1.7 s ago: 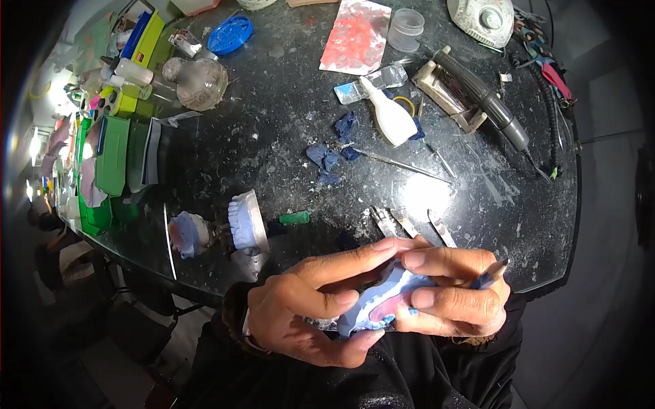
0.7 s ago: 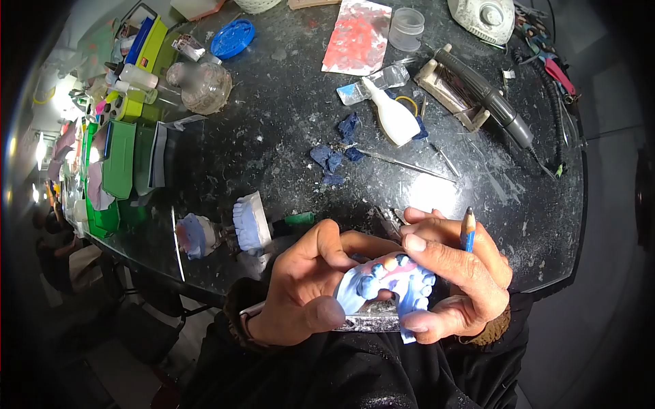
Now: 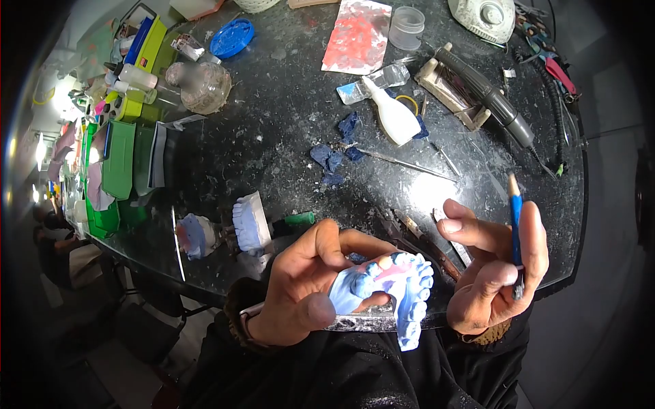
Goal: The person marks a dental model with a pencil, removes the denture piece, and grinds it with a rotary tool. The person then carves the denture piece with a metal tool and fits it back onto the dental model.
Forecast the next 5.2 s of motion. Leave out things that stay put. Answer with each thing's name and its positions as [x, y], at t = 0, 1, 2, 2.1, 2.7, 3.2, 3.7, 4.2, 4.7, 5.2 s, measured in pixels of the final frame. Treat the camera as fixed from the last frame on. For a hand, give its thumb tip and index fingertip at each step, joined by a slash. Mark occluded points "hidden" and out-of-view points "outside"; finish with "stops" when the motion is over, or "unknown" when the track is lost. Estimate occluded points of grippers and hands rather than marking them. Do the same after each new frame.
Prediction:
blue dental model: [389, 288] [377, 280] [379, 276] [379, 276] [379, 275] [387, 281] [383, 280] [376, 287] [375, 287] [367, 286]
blue pencil: [516, 235] [416, 288] [417, 284] [419, 282] [419, 282] [451, 168] [420, 185] stops
pink denture piece: [390, 271] [385, 263] [385, 261] [385, 261] [385, 261] [380, 273] [382, 273] [391, 296] [390, 295] [377, 301]
left hand: [324, 305]/[336, 259] [337, 338]/[343, 261] [338, 344]/[348, 262] [339, 343]/[349, 263] [343, 334]/[348, 259] [337, 330]/[346, 258] [343, 341]/[343, 263] [333, 313]/[360, 272] [329, 308]/[364, 270] [370, 327]/[403, 246]
right hand: [497, 294]/[513, 202] [408, 335]/[425, 305] [406, 321]/[429, 297] [407, 323]/[430, 298] [411, 322]/[433, 301] [452, 201]/[456, 180] [417, 285]/[422, 229] [400, 295]/[410, 277] [399, 297]/[411, 277] [404, 304]/[400, 290]

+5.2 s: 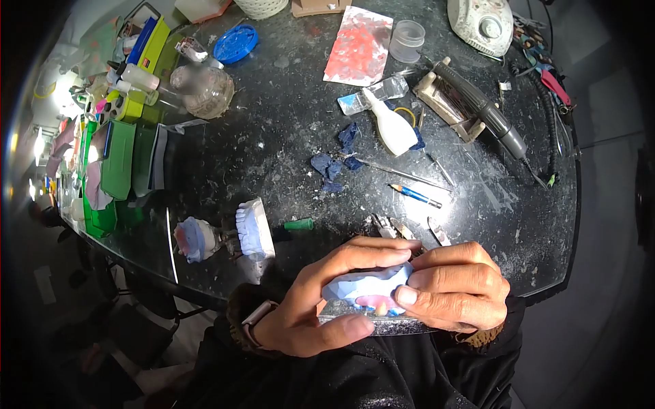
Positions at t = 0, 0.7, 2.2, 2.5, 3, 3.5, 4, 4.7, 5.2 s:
blue dental model: [366, 288] [361, 289] [337, 291] [334, 288] [344, 285] [347, 282] [348, 282] [350, 284] [347, 303]
blue pencil: [416, 195] [416, 195] [396, 209] [399, 208] [450, 309] [413, 311] [408, 315] [474, 243] [438, 235]
pink denture piece: [376, 303] [375, 295] [346, 298] [345, 296] [353, 295] [358, 292] [359, 292] [359, 297] [361, 321]
long thin metal carving tool: [403, 174] [403, 174] [381, 174] [393, 181] stops
left hand: [369, 327]/[401, 251] [364, 316]/[391, 251] [349, 315]/[362, 260] [350, 313]/[359, 257] [363, 313]/[362, 252] [370, 306]/[360, 247] [369, 298]/[368, 246] [367, 311]/[364, 253] [371, 316]/[373, 279]
right hand: [400, 306]/[398, 292] [392, 301]/[395, 283] [410, 217]/[412, 201] [421, 214]/[421, 202] [441, 341]/[447, 298] [397, 337]/[409, 306] [399, 336]/[410, 304] [474, 245]/[475, 229] [416, 223]/[428, 198]

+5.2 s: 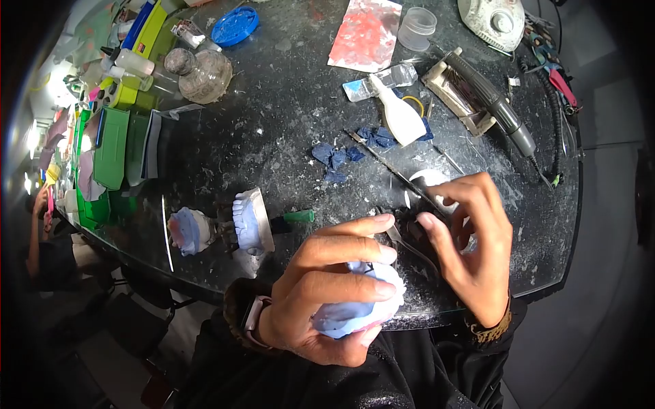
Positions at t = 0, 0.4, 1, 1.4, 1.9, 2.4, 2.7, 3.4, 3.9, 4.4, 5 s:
blue dental model: [356, 307] [378, 289] [370, 313] [363, 364] [356, 379] [355, 370] [355, 365] [323, 365] [314, 268] [317, 251] [317, 251]
blue pencil: [446, 232] [423, 226] stops
pink denture piece: [370, 326] [374, 330] [379, 336] hidden hidden hidden hidden [368, 360] [378, 407] [391, 404] [369, 381]
gray rotary tool handpiece: [494, 103] [494, 103] [494, 103] [494, 103] [494, 103] [494, 103] [494, 103] [494, 103] [494, 103] [494, 103] [476, 84]
left hand: [379, 319]/[386, 282] [408, 313]/[390, 273] [380, 340]/[382, 293] [364, 365]/[372, 362] [354, 385]/[357, 371] [341, 375]/[354, 358] [343, 373]/[355, 355] [334, 378]/[335, 364] [323, 295]/[319, 270] [377, 405]/[369, 390] [357, 376]/[354, 375]
right hand: [425, 220]/[440, 194] [387, 334]/[391, 286] [377, 350]/[380, 321] [371, 385]/[404, 366] [356, 387]/[374, 367] [351, 369]/[358, 349] [353, 367]/[358, 346] [374, 371]/[357, 358] outside/[386, 383] [372, 404]/[399, 380] [486, 142]/[490, 110]

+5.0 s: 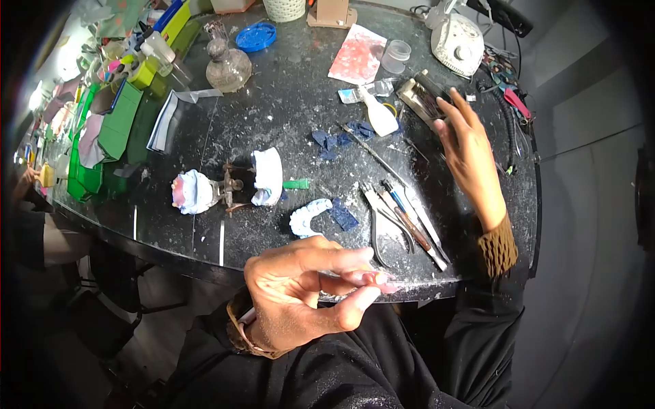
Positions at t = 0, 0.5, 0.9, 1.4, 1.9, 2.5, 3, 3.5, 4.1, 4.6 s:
pink denture piece: [375, 280] [372, 252] [374, 232] [394, 253] [393, 247] [383, 222] [383, 221] [391, 221] [388, 216] [394, 210]
gray rotary tool handpiece: [438, 96] [445, 94] [477, 131] [478, 230] [472, 243] [472, 227] [465, 233] [434, 223] [426, 223] [460, 221]
left hand: [360, 286]/[363, 262] [365, 267]/[364, 232] [358, 249]/[351, 228] [403, 252]/[388, 262] [392, 261]/[394, 254] [374, 235]/[361, 216] [384, 236]/[373, 203] [384, 242]/[383, 198] [379, 237]/[382, 190] [381, 230]/[376, 193]
right hand: [442, 126]/[444, 104] [457, 117]/[456, 70] [459, 127]/[458, 109] [414, 252]/[414, 226] [412, 249]/[415, 227] [405, 256]/[423, 213] [406, 244]/[410, 215] [386, 261]/[425, 215] [380, 256]/[420, 215] [397, 243]/[407, 193]

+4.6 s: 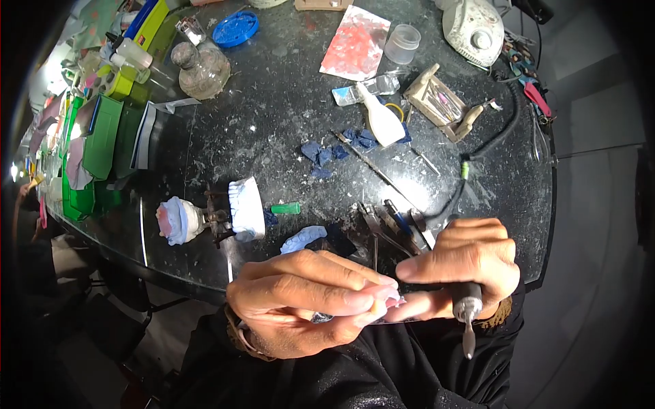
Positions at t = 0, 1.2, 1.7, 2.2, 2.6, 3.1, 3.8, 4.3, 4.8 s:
pink denture piece: [387, 299] [391, 316] [393, 317] [392, 320] [392, 313] [392, 307] [364, 303] [362, 293] [362, 286]
gray rotary tool handpiece: [467, 297] [434, 283] [435, 283] [429, 285] [467, 276] [471, 295] [452, 278] [429, 275] [428, 272]
left hand: [372, 309]/[364, 291] [379, 323]/[369, 320] [377, 325]/[365, 322] [383, 323]/[360, 330] [378, 329]/[356, 329] [384, 327]/[363, 322] [368, 310]/[318, 293] [364, 296]/[307, 276] [359, 293]/[300, 257]
right hand: [388, 328]/[408, 267] [372, 329]/[433, 271] [385, 339]/[429, 271] [382, 341]/[421, 268] [395, 334]/[422, 251] [402, 305]/[397, 280] [388, 330]/[434, 255] [373, 308]/[441, 263] [375, 302]/[441, 262]

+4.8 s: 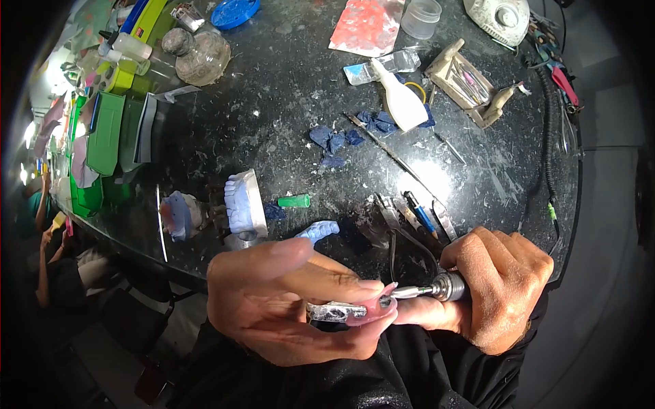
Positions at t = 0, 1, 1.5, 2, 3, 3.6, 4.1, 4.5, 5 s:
pink denture piece: [372, 309] [375, 309] [375, 307] [376, 307] [393, 312] [411, 295] [394, 303] [389, 291] [391, 294]
gray rotary tool handpiece: [450, 286] [451, 288] [452, 288] [453, 288] [498, 307] [505, 316] [464, 315] [441, 299] [436, 301]
left hand: [370, 310]/[295, 281] [373, 303]/[280, 245] [369, 305]/[269, 227] [371, 303]/[264, 211] [385, 299]/[302, 214] [402, 320]/[381, 280] [398, 306]/[389, 299] [380, 291]/[366, 310] [384, 288]/[371, 307]
right hand: [387, 317]/[466, 274] [390, 318]/[470, 276] [390, 316]/[471, 275] [392, 314]/[470, 272] [416, 301]/[425, 280] [423, 312]/[434, 288] [394, 365]/[468, 301] [385, 325]/[464, 293] [383, 326]/[458, 293]

